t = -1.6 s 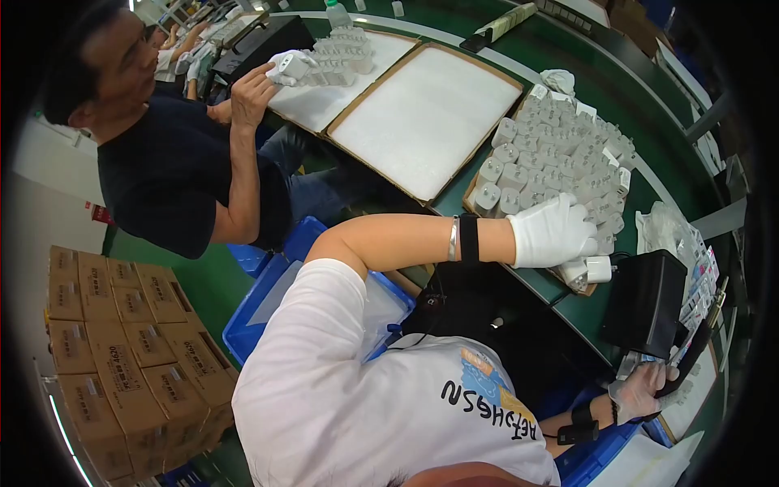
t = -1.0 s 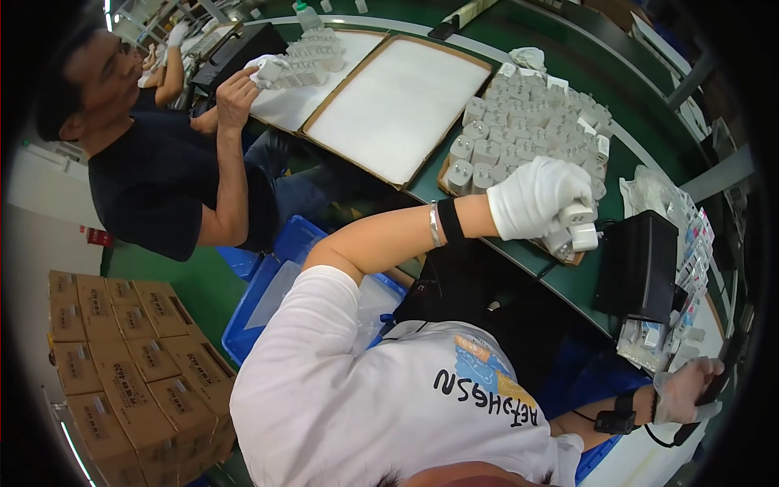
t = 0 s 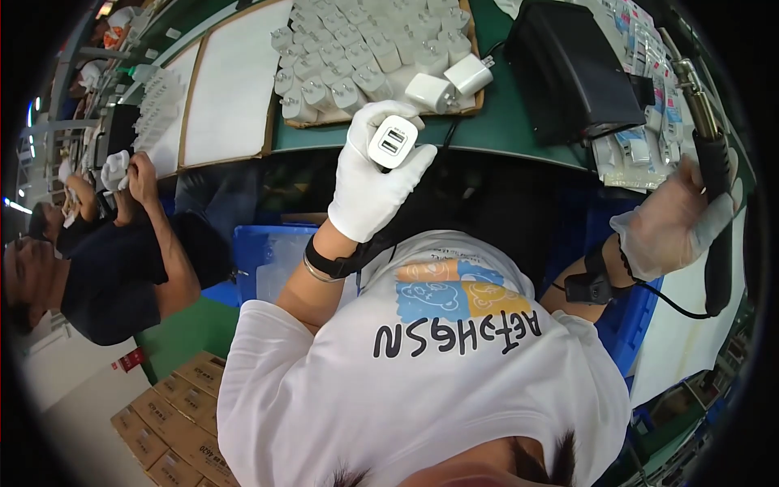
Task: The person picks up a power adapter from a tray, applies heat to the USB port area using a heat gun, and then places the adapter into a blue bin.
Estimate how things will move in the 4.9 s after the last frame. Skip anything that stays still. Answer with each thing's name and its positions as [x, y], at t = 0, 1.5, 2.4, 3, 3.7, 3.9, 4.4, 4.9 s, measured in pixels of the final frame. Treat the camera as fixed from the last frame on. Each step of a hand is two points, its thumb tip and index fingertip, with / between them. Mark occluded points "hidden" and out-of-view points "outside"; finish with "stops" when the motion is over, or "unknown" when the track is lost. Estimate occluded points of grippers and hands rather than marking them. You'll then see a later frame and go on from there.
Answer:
black and steel heat gun: [713, 170] [517, 166] [516, 178] [533, 149] [516, 157] [513, 150] [495, 164] [507, 167]
white USB power adapter: [392, 141] [391, 172] [400, 175] [383, 189] [385, 182] [384, 181] [393, 187] [394, 188]
left hand: [432, 154]/[408, 113] [417, 189]/[397, 150] [422, 192]/[409, 150] [411, 203]/[407, 169] [411, 186]/[395, 161] [417, 194]/[401, 165] [409, 194]/[406, 169] [411, 201]/[410, 173]
right hand: [730, 227]/[722, 169] [590, 252]/[562, 163] [566, 216]/[527, 145] [610, 187]/[577, 113] [595, 212]/[605, 109] [593, 217]/[588, 106] [598, 244]/[533, 138] [573, 249]/[515, 159]

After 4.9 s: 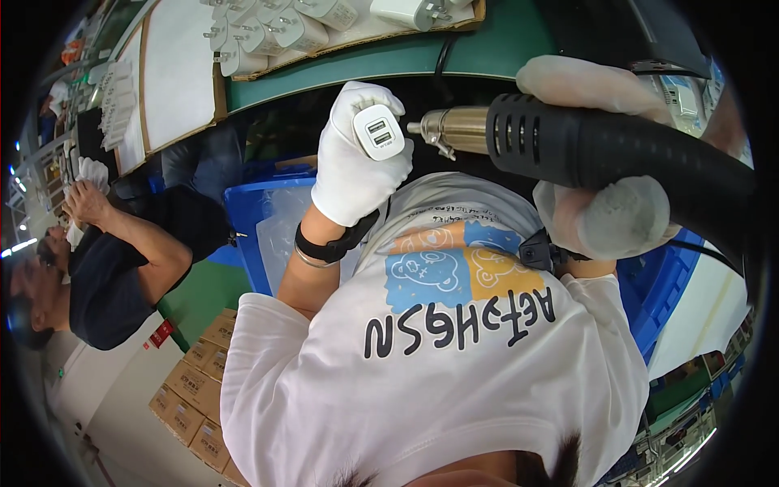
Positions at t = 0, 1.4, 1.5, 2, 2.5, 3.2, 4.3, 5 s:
black and steel heat gun: [572, 144] [597, 164] [580, 161] [576, 163] [586, 166] [576, 148] [662, 164] [602, 178]
left hand: [404, 144]/[397, 111] [412, 152]/[403, 115] [414, 152]/[405, 115] [417, 152]/[407, 117] [415, 153]/[411, 119] [416, 152]/[411, 121] [429, 159]/[418, 102] [407, 150]/[391, 108]
right hand: [636, 263]/[550, 95] [653, 225]/[551, 118] [580, 229]/[545, 117] [550, 224]/[550, 132] [558, 211]/[535, 104] [579, 208]/[527, 99] [730, 232]/[690, 103] [696, 169]/[657, 58]

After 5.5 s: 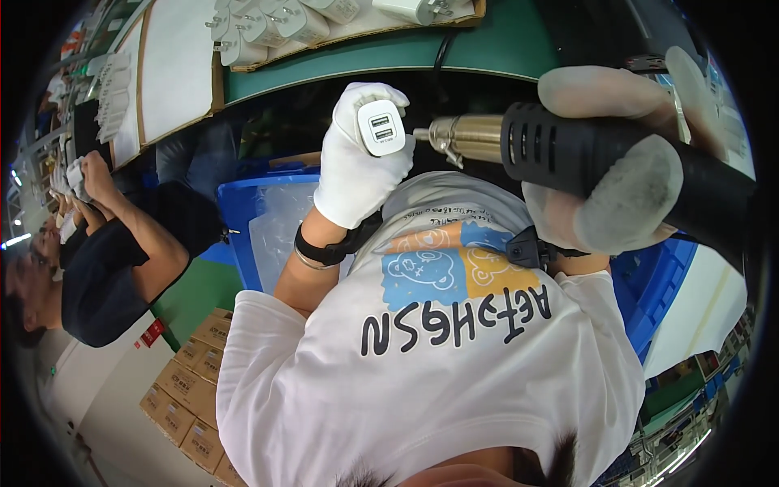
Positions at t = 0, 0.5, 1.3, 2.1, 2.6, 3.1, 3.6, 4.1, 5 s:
black and steel heat gun: [578, 152] [567, 151] [646, 141] [662, 119] [694, 115] [704, 115] [714, 113] [709, 133] [707, 147]
white USB power adapter: [381, 127] [387, 132] [371, 132] [356, 108] [281, 96] outside outside stops
white USB power adapter: [333, 6] [333, 6] [333, 6] [333, 6] [333, 6] [333, 6] [333, 6] outside outside
left hand: [407, 145]/[399, 106] [407, 147]/[404, 110] [343, 106]/[402, 101] [402, 115]/[340, 61] [320, 103]/[262, 68] outside unknown
right hand: [609, 186]/[562, 84] [584, 183]/[564, 92] [709, 198]/[653, 77] [714, 203]/[680, 129] unknown

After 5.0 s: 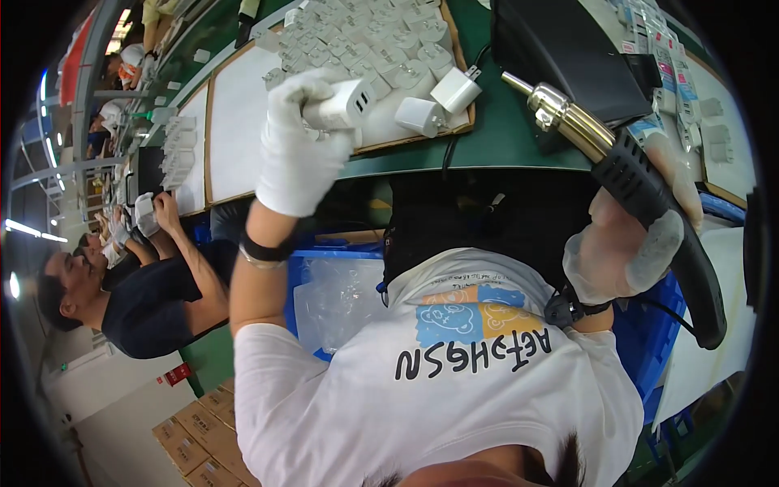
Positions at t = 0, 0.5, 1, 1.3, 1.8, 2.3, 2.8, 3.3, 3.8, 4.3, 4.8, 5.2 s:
black and steel heat gun: [635, 180] [622, 218] [566, 250] [553, 254] [552, 244] [524, 249] [524, 243] [533, 241] [530, 252] [550, 240] [556, 257] [549, 242]
white USB power adapter: [341, 106] [425, 199] [433, 211] [434, 210] [432, 208] [429, 204] [433, 204] stops
left hand: [349, 119]/[345, 97] [466, 213]/[445, 186] [465, 216]/[439, 189] [463, 215]/[436, 187] [460, 216]/[438, 187] [462, 216]/[432, 182] [449, 215]/[432, 180] [451, 216]/[433, 181] [453, 215]/[436, 182] stops
right hand: [678, 235]/[672, 167] [699, 263]/[695, 181] [555, 284]/[544, 211] [558, 277]/[555, 215] [561, 262]/[565, 204] [538, 286]/[539, 225] [556, 264]/[549, 207] [544, 252]/[538, 192] [529, 259]/[525, 199] [548, 266]/[551, 217] [559, 256]/[562, 219] [559, 214]/[568, 184]

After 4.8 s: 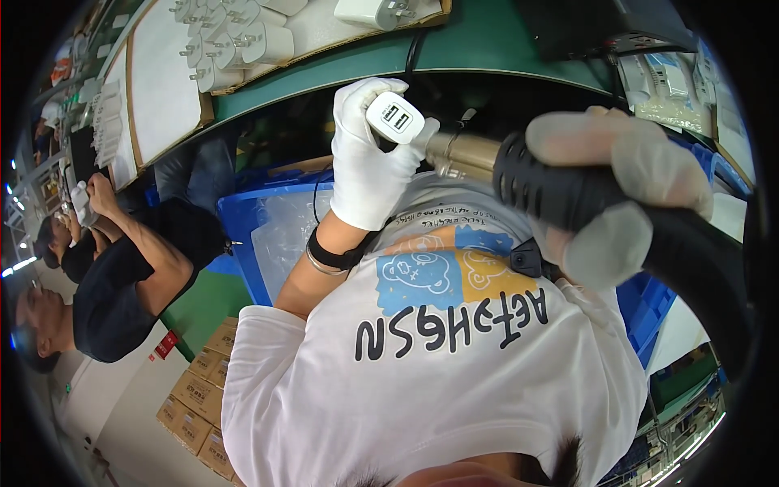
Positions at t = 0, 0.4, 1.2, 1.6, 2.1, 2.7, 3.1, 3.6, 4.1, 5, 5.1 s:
black and steel heat gun: [560, 189] [553, 169] [618, 157] [646, 154] [624, 98] [677, 156] [685, 66] [657, 47] [653, 49] outside [611, 18]
white USB power adapter: [394, 117] [396, 117] [368, 110] [298, 125] [183, 105] hidden hidden hidden hidden hidden hidden
white USB power adapter: [368, 10] [368, 10] [368, 10] [368, 10] [368, 10] [368, 10] [368, 10] outside outside [440, 71] [406, 61]
left hand: [427, 131]/[396, 88] [424, 131]/[402, 87] [314, 84]/[417, 81] [332, 135]/[287, 82] [218, 100]/[164, 73] outside outside [378, 6]/outside [375, 11]/outside [474, 90]/[453, 41] [450, 77]/[424, 29]
right hand: [564, 189]/[567, 141] [567, 136]/[579, 99] [622, 157]/[650, 133] [721, 197]/[715, 140] [702, 185]/[662, 58] [720, 222]/[718, 149] unknown

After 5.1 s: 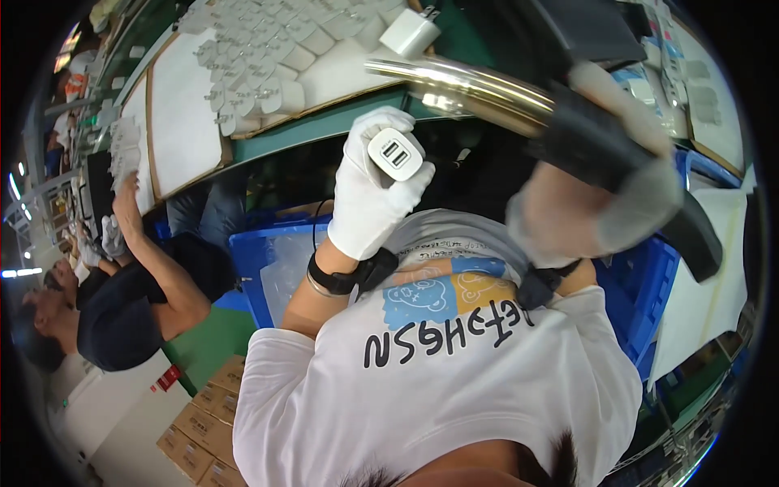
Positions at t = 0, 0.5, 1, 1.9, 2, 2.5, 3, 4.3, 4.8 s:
black and steel heat gun: [584, 136] [562, 194] [551, 188] [540, 187] [538, 197] [538, 196] [559, 179] [532, 178] [541, 168]
left hand: [434, 172]/[410, 123] [420, 163]/[393, 120] [417, 166]/[396, 125] [418, 164]/[396, 128] [416, 164]/[395, 128] [417, 165]/[394, 129] [429, 181]/[398, 132] [425, 176]/[394, 132] [430, 176]/[402, 143]
right hand: [624, 163]/[620, 86] [584, 207]/[610, 148] [568, 222]/[572, 153] [541, 217]/[541, 149] [540, 219]/[539, 151] [544, 195]/[536, 140] [552, 174]/[564, 120] [523, 209]/[525, 123] [544, 208]/[531, 126]

